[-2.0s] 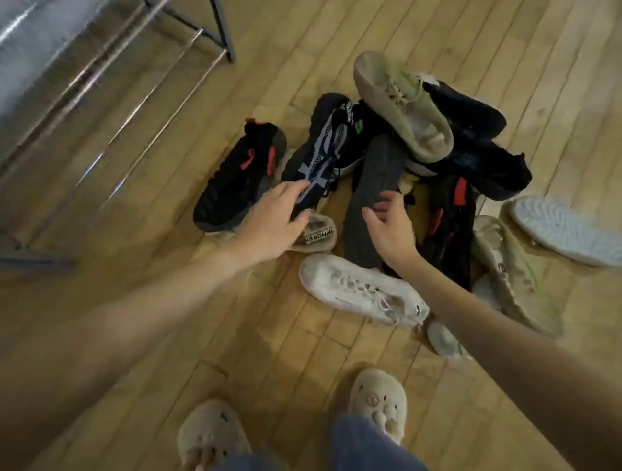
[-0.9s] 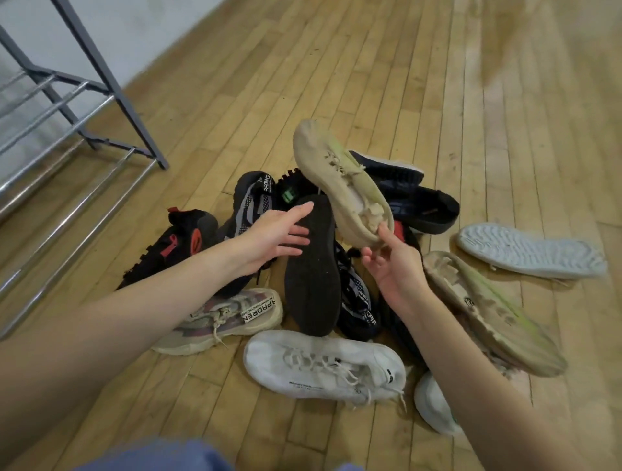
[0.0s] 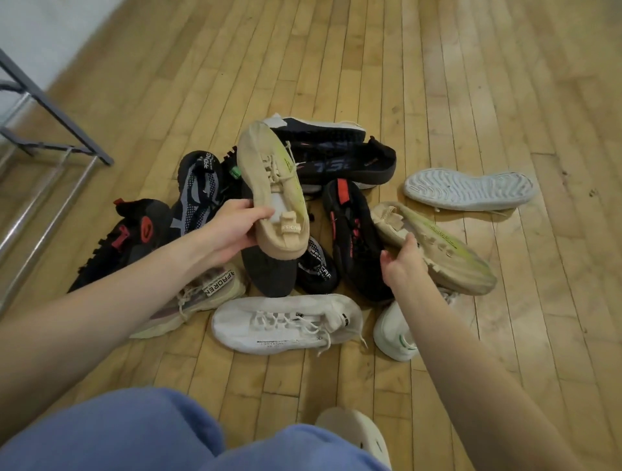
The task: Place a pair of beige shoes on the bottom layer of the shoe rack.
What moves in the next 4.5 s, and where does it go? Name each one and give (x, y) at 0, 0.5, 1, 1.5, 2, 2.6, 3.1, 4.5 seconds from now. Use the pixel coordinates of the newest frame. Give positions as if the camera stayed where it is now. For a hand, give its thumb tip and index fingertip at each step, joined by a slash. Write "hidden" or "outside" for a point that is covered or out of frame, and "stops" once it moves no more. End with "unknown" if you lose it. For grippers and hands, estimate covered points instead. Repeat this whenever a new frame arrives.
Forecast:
beige sneaker with lime stripe: (273, 189) (197, 194) (31, 250) outside outside outside hidden outside
beige sneaker with lime stripe: (434, 249) (418, 198) (210, 209) (52, 314) outside (5, 306) outside outside
left hand: (273, 211)/(278, 206) (193, 211)/(200, 206) (22, 279)/(36, 268) outside outside outside outside outside
right hand: (408, 228)/(405, 247) (379, 225)/(360, 227) (223, 236)/(228, 254) (68, 307)/(81, 316) (1, 308)/(10, 316) (8, 293)/(16, 297) outside outside

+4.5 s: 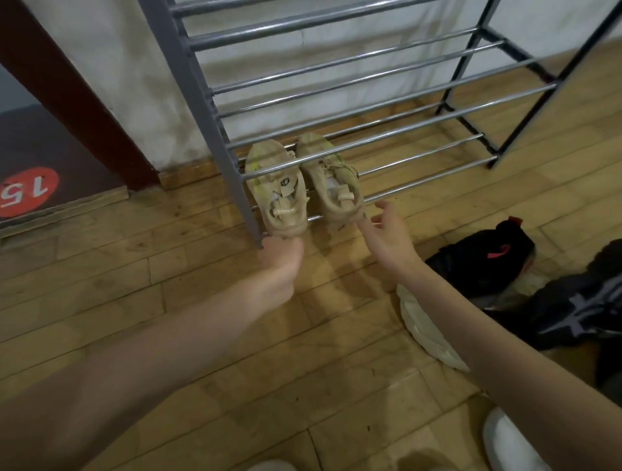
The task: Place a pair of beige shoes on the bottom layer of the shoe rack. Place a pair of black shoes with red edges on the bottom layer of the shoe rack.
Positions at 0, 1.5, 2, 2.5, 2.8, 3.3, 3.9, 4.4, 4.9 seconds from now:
black sneaker with red tabs: (481, 262) (490, 258) (509, 255) (555, 257) (603, 268) (614, 343) (477, 224) (391, 234) (408, 246)
black sneaker with red tabs: outside outside outside outside outside outside outside (531, 317) (539, 312)
left hand: (292, 242)/(277, 240) (468, 264)/(457, 240) (506, 202)/(494, 192) outside/(605, 227) outside outside (517, 244)/(532, 243) (403, 246)/(411, 241) (427, 264)/(430, 251)
right hand: (358, 214)/(374, 201) (607, 390)/(615, 378) outside outside outside outside outside (555, 343)/(506, 301) (499, 358)/(552, 348)

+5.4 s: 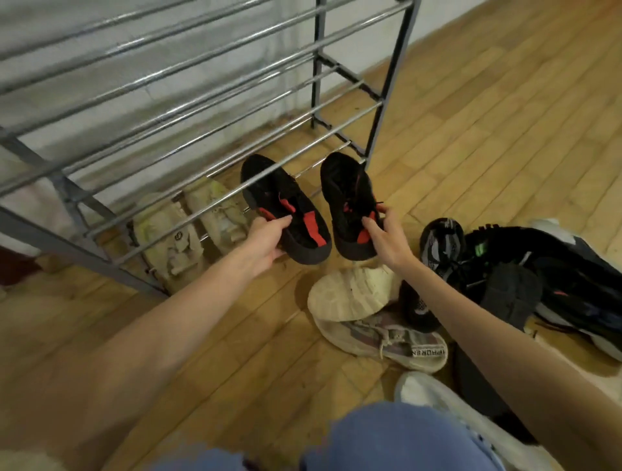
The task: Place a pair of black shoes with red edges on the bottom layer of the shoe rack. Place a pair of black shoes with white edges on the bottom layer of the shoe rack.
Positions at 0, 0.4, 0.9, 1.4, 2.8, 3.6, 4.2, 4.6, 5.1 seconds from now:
black sneaker with red tabs: (285, 209) (265, 179) (261, 182) (251, 177) stops
black sneaker with red tabs: (350, 205) (323, 156) stops
black sneaker with grey-white mesh pattern: (435, 262) (435, 262) (435, 262) (435, 262) (448, 267) (460, 284) (474, 304) (459, 304) (400, 286)
black sneaker with grey-white mesh pattern: (540, 387) (540, 387) (540, 387) (540, 387) (540, 387) (540, 387) (540, 387) (523, 360) (545, 329)
black sneaker with blue and orange marks: (501, 320) (501, 320) (501, 320) (501, 320) (499, 324) (605, 377) outside (603, 397) (603, 397)
left hand: (292, 218)/(290, 212) (272, 180)/(269, 185) (300, 216)/(285, 199) (336, 276)/(335, 260) (442, 286)/(426, 270) (435, 290)/(436, 276) (446, 305)/(454, 295) (431, 302)/(434, 288) (369, 280)/(383, 266)
right hand: (365, 217)/(372, 208) (336, 167)/(338, 163) (360, 210)/(365, 196) (444, 297)/(449, 277) (459, 362)/(529, 347) outside/(612, 395) (614, 438)/(608, 433) (494, 394)/(560, 397) (505, 360)/(551, 359)

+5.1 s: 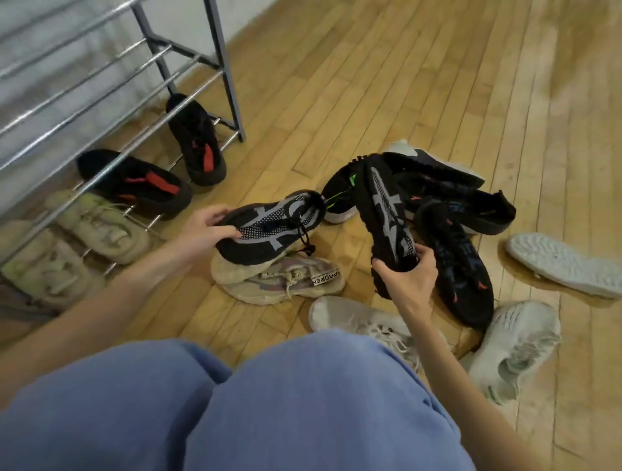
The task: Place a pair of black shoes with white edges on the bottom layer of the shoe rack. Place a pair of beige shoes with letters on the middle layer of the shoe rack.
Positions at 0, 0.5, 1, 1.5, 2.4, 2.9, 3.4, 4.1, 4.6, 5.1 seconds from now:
black sneaker with grey-white mesh pattern: (270, 227) (243, 244) (265, 254) (261, 254) (128, 193) outside outside stops
black sneaker with grey-white mesh pattern: (386, 221) (317, 219) (306, 250) (310, 251) (185, 163) (37, 162) (44, 165) stops
beige sneaker with lettered strap: (231, 269) (231, 269) (231, 269) (231, 269) (231, 269) (231, 269) (231, 269) (260, 238) (260, 231) (235, 220)
left hand: (243, 231)/(248, 215) (214, 201)/(222, 200) (243, 232)/(220, 204) (291, 287)/(277, 298) (119, 250)/(127, 245) outside (57, 273)/(71, 274) (248, 270)/(236, 238) (236, 260)/(236, 231) (183, 218)/(187, 208)
right hand: (372, 258)/(408, 246) (324, 252)/(351, 227) (307, 281)/(334, 250) (327, 271)/(338, 276) (193, 175)/(214, 188) (37, 176)/(55, 194) (144, 227)/(152, 215) (331, 247)/(335, 234) (320, 264)/(323, 248) (306, 246)/(323, 222)

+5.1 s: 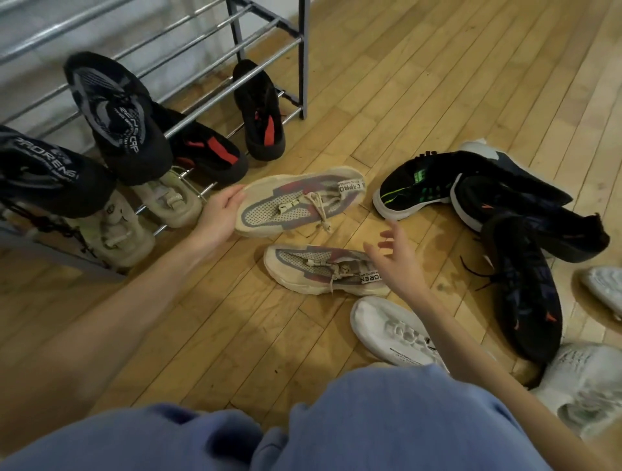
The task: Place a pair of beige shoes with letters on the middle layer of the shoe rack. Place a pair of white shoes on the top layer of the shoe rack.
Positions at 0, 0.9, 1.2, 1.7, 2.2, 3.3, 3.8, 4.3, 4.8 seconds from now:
beige sneaker with lettered strap: (299, 201) (371, 209) (367, 219) (355, 208) (314, 88) (266, 34) (266, 45) stops
beige sneaker with lettered strap: (328, 271) (328, 271) (330, 268) (290, 243) (227, 119) (208, 56) (213, 66) stops
white lace-up sneaker: (403, 337) (403, 337) (403, 337) (403, 337) (403, 337) (403, 337) (403, 337) (403, 337) (452, 324)
left hand: (243, 191)/(246, 181) (336, 287)/(327, 303) (327, 280)/(330, 286) (282, 231)/(269, 237) (193, 66)/(197, 88) (221, 31)/(198, 23) (311, 187)/(312, 163) (362, 279)/(365, 267) (372, 260)/(372, 250)
right hand: (364, 241)/(385, 217) (402, 216)/(394, 238) (400, 223)/(390, 242) (382, 226)/(375, 234) (345, 105)/(339, 117) (284, 57)/(278, 69) (382, 198)/(387, 191) (415, 317)/(421, 304) (428, 299)/(433, 314)

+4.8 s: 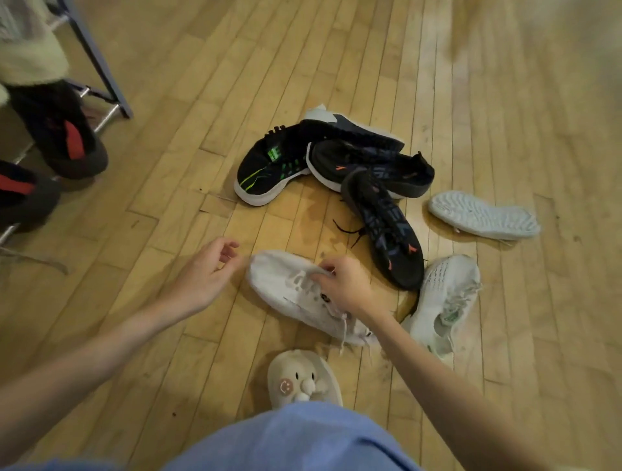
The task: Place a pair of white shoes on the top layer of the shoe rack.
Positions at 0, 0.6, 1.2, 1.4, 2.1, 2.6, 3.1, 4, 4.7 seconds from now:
white lace-up sneaker: (309, 296) (298, 242) (366, 215) (386, 205) (417, 194) (420, 179) (420, 178) (225, 190) (161, 265)
white lace-up sneaker: (483, 216) (483, 216) (483, 216) (483, 216) (491, 216) (486, 204) (447, 226) (341, 201) (247, 258)
left hand: (241, 254)/(241, 243) (276, 260)/(276, 247) (316, 231)/(321, 226) (330, 221)/(335, 215) (348, 204)/(352, 214) (365, 211)/(346, 188) (366, 204)/(351, 185) (199, 206)/(204, 208) (172, 284)/(170, 278)
right hand: (311, 272)/(318, 285) (324, 237)/(315, 246) (413, 292)/(443, 284) (407, 266)/(428, 257) (436, 222)/(446, 193) (442, 202)/(472, 176) (436, 256)/(460, 263) (400, 164)/(407, 166) (234, 245)/(272, 221)

